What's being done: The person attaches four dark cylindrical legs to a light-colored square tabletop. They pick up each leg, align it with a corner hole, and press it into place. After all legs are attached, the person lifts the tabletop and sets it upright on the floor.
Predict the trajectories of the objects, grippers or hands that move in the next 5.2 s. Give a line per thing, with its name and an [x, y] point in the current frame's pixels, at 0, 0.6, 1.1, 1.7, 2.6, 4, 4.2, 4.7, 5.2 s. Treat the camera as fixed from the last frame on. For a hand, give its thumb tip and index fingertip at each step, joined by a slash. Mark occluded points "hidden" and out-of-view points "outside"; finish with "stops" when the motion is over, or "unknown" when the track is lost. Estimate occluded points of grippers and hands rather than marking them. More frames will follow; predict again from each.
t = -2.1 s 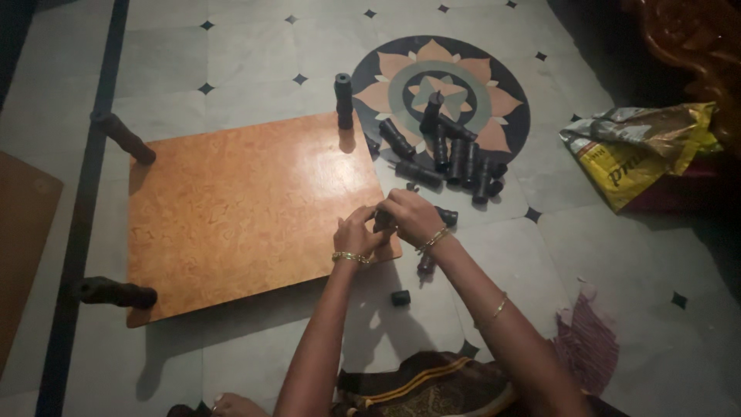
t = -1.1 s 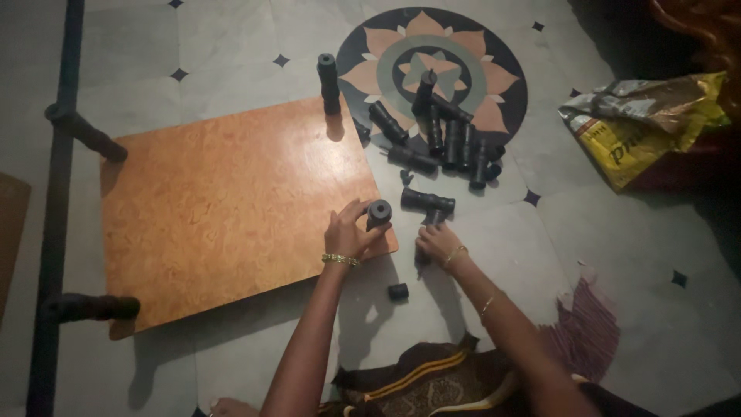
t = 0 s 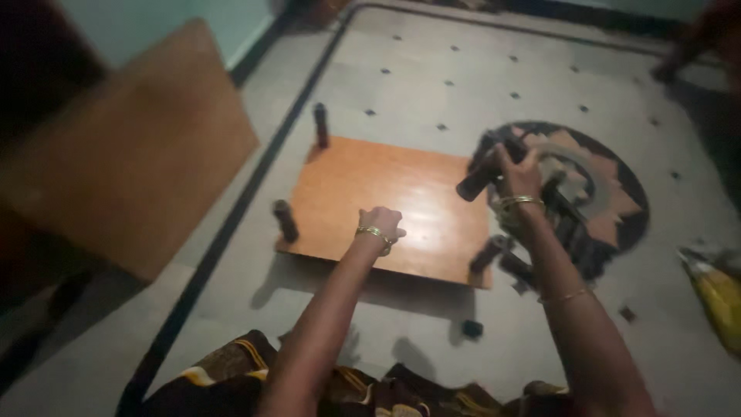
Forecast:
black cylindrical leg segment with screw: [489, 169] [285, 181] [251, 174] [264, 172] [268, 178] stops
left hand: [402, 235]/[394, 228] [273, 234]/[265, 222] [287, 213]/[273, 204] [282, 205]/[268, 196] [279, 205]/[265, 186] [283, 193]/[255, 174] [279, 194]/[258, 171] [277, 196]/[262, 170] [285, 183]/[270, 173]
right hand: [497, 147]/[518, 149] [290, 176]/[302, 163] [259, 181]/[268, 164] [263, 197]/[272, 174] [289, 216]/[287, 198] [287, 227]/[287, 198] [287, 231]/[289, 198] [293, 230]/[297, 199] [304, 230]/[310, 200]

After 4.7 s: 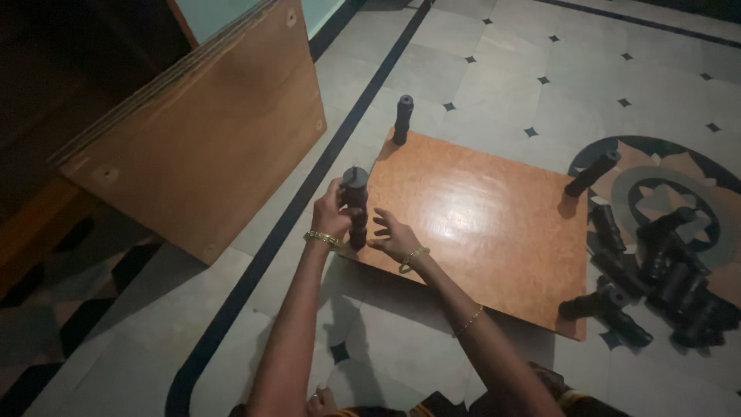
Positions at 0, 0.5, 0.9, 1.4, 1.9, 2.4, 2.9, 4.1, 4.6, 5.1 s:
left hand: [362, 209]/[350, 177] [374, 196]/[359, 181] [376, 195]/[345, 186] [374, 206]/[339, 182] [373, 216]/[339, 189] [377, 214]/[350, 195] [371, 212]/[351, 192] [398, 222]/[368, 224] [502, 254]/[478, 231] [499, 286]/[490, 234]
right hand: [369, 244]/[376, 208] [381, 245]/[390, 212] [382, 246]/[391, 214] [384, 245]/[392, 214] [390, 243]/[398, 216] [390, 245]/[399, 219] [395, 249]/[404, 222] [507, 227]/[527, 199] [692, 262]/[713, 246] [619, 285]/[632, 281]

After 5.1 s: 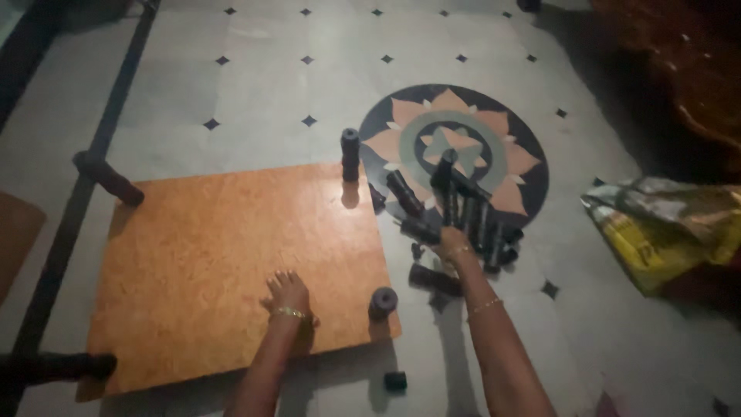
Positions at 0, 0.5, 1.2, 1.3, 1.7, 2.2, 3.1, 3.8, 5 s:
black cylindrical leg segment with screw: [423, 232] [418, 231] [273, 153] [207, 144] [80, 136] [52, 148] [50, 150] stops
left hand: [318, 323]/[288, 270] [318, 318]/[292, 272] [193, 248]/[177, 233] [143, 218]/[128, 211] [113, 182]/[68, 171] [80, 166]/[48, 161] [87, 167]/[58, 158] [88, 162]/[48, 159] [96, 158]/[74, 167]
right hand: [431, 249]/[440, 237] [430, 244]/[434, 235] [266, 188]/[271, 160] [195, 166]/[203, 148] [74, 157]/[73, 135] [45, 163]/[43, 137] [209, 231]/[211, 199] [200, 243]/[200, 198] [200, 242]/[201, 198]

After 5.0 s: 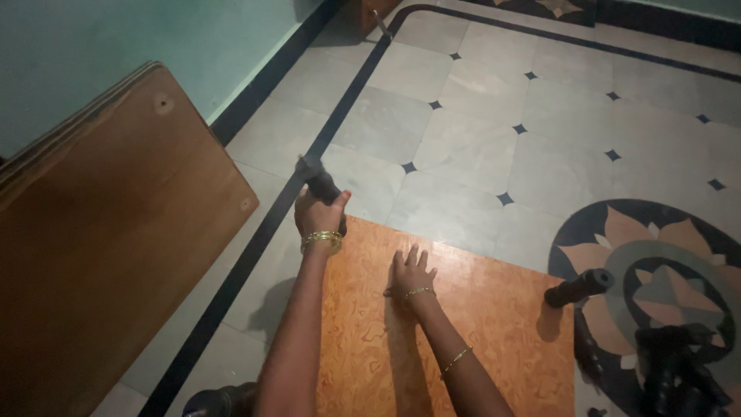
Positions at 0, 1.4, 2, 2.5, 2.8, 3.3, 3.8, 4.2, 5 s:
black cylindrical leg segment with screw: [318, 181] [332, 182] [324, 182] [330, 180] [349, 162] [334, 170] [332, 174] [322, 167] [333, 176]
left hand: [349, 196]/[327, 195] [352, 205]/[325, 185] [345, 208]/[323, 191] [331, 201]/[328, 192] [348, 210]/[323, 196] [335, 212]/[330, 201] [352, 207]/[319, 184] [331, 200]/[317, 183] [341, 205]/[323, 181]
right hand: [384, 295]/[399, 251] [385, 294]/[399, 250] [379, 257]/[384, 227] [325, 210]/[326, 179] [337, 194]/[339, 166] [320, 211]/[333, 170] [386, 227]/[392, 205] [400, 284]/[420, 246] [399, 282]/[419, 247]

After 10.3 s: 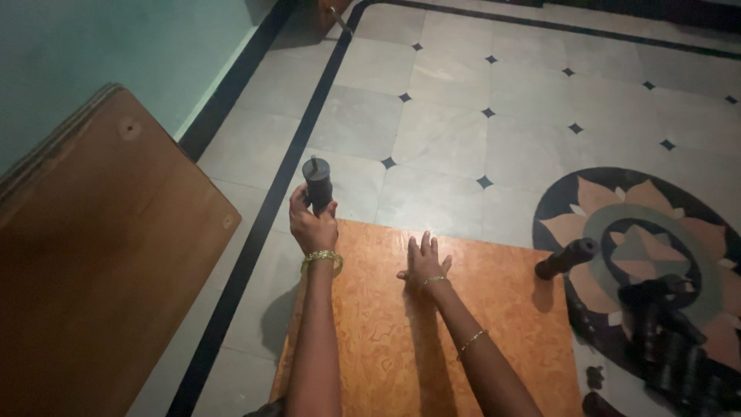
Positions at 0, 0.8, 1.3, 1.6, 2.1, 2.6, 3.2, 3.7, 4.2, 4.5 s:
black cylindrical leg segment with screw: [581, 319] [581, 319] [581, 319] [581, 319] [581, 319] [581, 319] [583, 312] [601, 317] [615, 326] [632, 311]
left hand: [336, 205]/[306, 186] [333, 202]/[311, 192] [388, 335]/[382, 319] [452, 390]/[445, 358] [467, 400]/[455, 342] [499, 409]/[487, 332] [503, 411]/[490, 331] [504, 408]/[491, 326] [503, 403]/[489, 326] [504, 410]/[492, 331]
right hand: [399, 278]/[413, 238] [396, 278]/[412, 237] [455, 288]/[455, 256] [597, 342]/[593, 308] [689, 345]/[688, 330] [608, 343]/[616, 329] [582, 327]/[598, 316] [595, 325]/[616, 312] [604, 334]/[630, 315] [623, 315]/[659, 298]

